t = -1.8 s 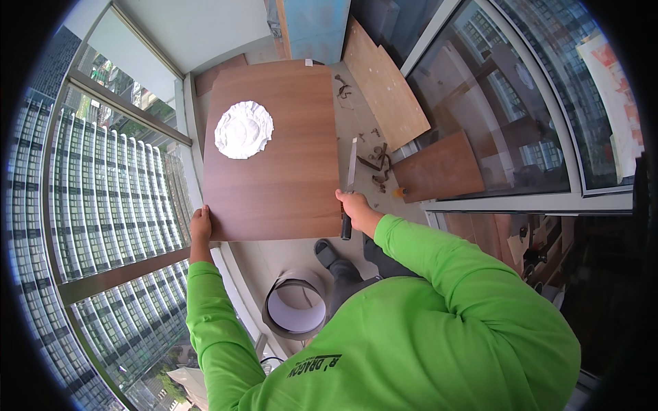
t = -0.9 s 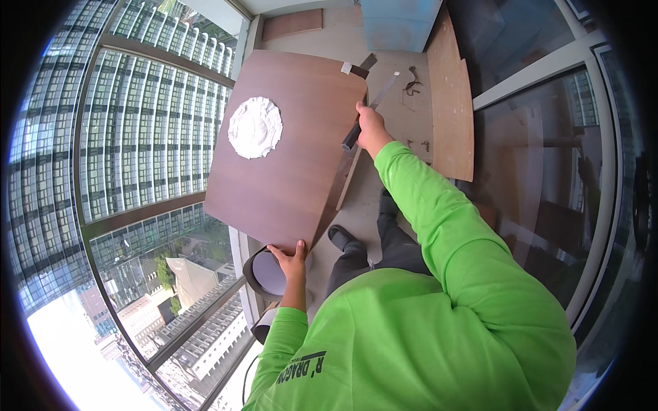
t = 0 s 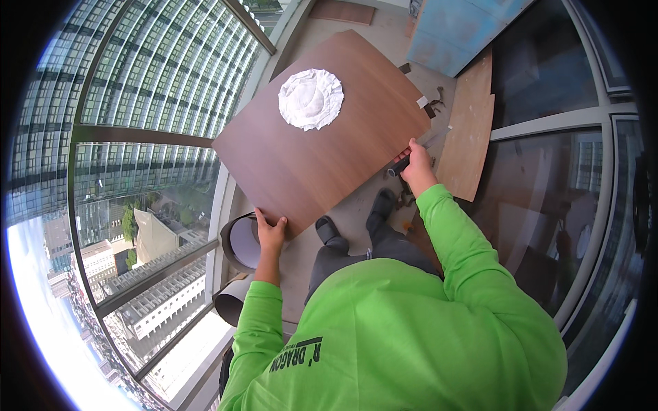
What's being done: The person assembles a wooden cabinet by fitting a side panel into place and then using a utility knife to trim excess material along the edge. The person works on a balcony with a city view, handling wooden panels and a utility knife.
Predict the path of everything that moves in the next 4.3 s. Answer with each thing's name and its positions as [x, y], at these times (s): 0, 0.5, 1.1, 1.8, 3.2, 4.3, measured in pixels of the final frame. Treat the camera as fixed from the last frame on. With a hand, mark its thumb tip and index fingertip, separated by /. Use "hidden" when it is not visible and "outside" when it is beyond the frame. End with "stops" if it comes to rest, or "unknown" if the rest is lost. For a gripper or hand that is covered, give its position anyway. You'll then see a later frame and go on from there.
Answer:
brown wooden cabinet: [321, 134] [322, 161] [317, 173] [315, 164] [320, 188] [320, 188]
long knife with black handle: [413, 154] [419, 196] [400, 227] [394, 260] [420, 196] [413, 195]
round white cloth: [311, 99] [311, 99] [311, 99] [311, 99] [307, 157] [308, 160]
left hand: [285, 218]/[255, 208] [274, 230]/[252, 217] [244, 230]/[257, 236] [224, 230]/[230, 230] [338, 190]/[336, 166] [342, 152]/[336, 130]
right hand: [413, 137]/[405, 139] [415, 182]/[411, 181] [395, 215]/[391, 213] [385, 251]/[377, 255] [403, 204]/[415, 190] [399, 201]/[397, 192]

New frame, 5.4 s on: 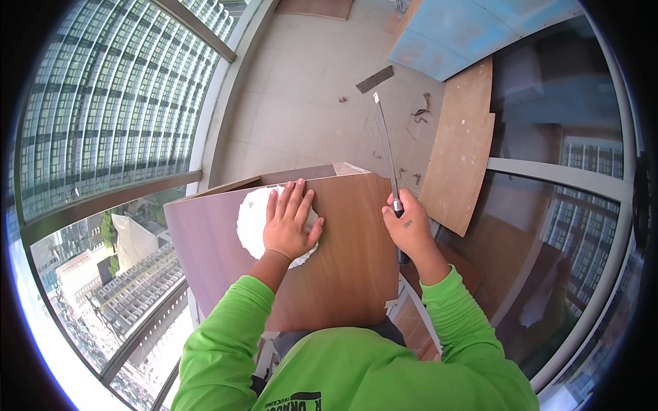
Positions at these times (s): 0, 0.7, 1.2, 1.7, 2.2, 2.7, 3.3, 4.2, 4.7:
long knife with black handle: [396, 195] [385, 160] [424, 191] [400, 225] [412, 197] [399, 209] [397, 209] [382, 141] [395, 201]
right hand: [385, 208]/[393, 206] [378, 172]/[384, 169] [412, 205]/[415, 200] [392, 242]/[398, 239] [402, 215]/[406, 221] [393, 219]/[398, 228] [394, 219]/[398, 226] [374, 168]/[378, 159] [390, 213]/[397, 223]

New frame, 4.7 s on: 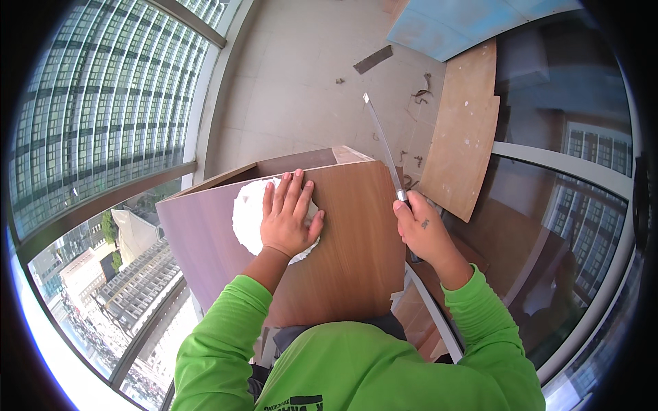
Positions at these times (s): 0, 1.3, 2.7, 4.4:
long knife with black handle: [400, 190] [392, 205] [390, 188] [383, 191]
right hand: [395, 203]/[402, 214] [387, 219]/[396, 224] [383, 194]/[385, 201] [382, 210]/[380, 212]

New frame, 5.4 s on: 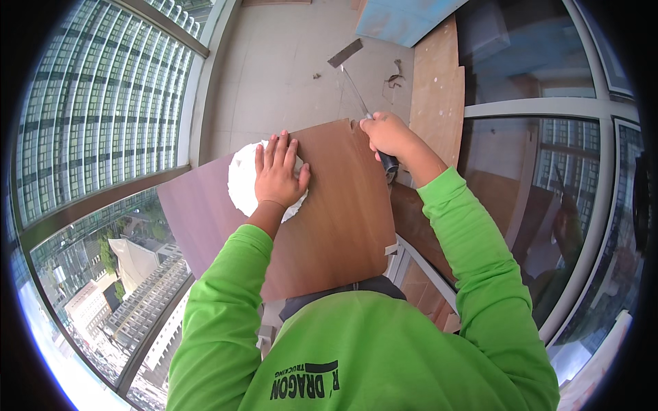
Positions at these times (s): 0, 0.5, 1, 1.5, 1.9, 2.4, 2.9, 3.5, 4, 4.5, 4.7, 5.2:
long knife with black handle: [368, 116] [351, 93] [382, 88] [365, 150] [365, 152] [362, 152] [373, 166] [364, 163] [378, 183] [378, 191] [381, 216] [388, 208]
right hand: [362, 124]/[366, 132] [353, 112]/[354, 106] [376, 108]/[384, 104] [363, 156]/[366, 167] [362, 159]/[370, 166] [359, 158]/[366, 162] [367, 172]/[373, 185] [359, 168]/[364, 177] [372, 187]/[377, 198] [374, 201]/[379, 209] [375, 223]/[383, 232] [382, 216]/[387, 226]

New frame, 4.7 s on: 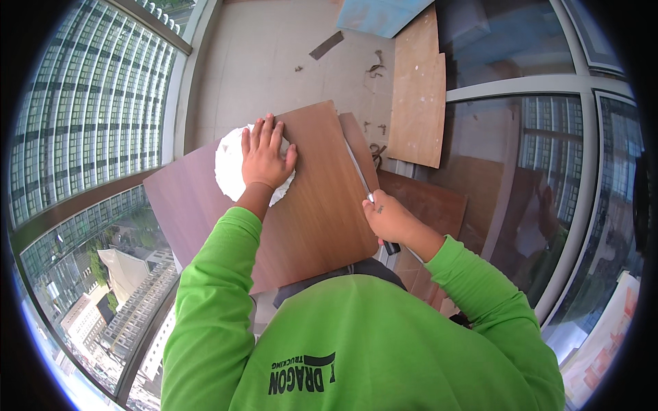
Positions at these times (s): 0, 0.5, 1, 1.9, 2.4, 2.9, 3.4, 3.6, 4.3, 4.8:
long knife with black handle: [369, 193] [375, 185] [364, 204] [371, 210] [355, 165] [349, 144] [352, 140] [348, 139] [347, 129] [354, 89]
right hand: [364, 201]/[372, 210] [370, 193]/[375, 204] [359, 209]/[365, 217] [369, 223]/[369, 230] [354, 172]/[356, 186] [346, 150]/[350, 162] [352, 145]/[355, 158] [346, 143]/[349, 155] [346, 133]/[348, 146] [345, 113]/[347, 105]

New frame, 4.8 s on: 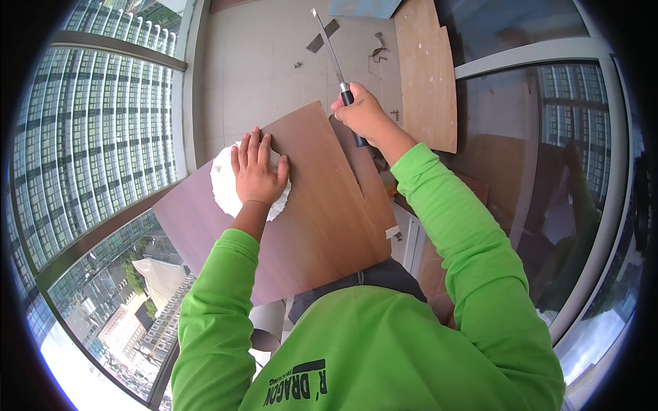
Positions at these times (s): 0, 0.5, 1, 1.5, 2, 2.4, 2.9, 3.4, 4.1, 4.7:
long knife with black handle: [343, 84] [334, 78] [324, 76] [333, 69] [321, 75] [352, 115] [342, 140] [340, 126] [343, 133] [345, 146]
right hand: [338, 112]/[340, 102] [327, 104]/[331, 94] [322, 101]/[325, 90] [322, 93]/[328, 84] [320, 98]/[322, 89] [350, 134]/[356, 128] [339, 152]/[352, 155] [339, 138]/[349, 141] [342, 144]/[352, 148] [345, 157]/[356, 160]

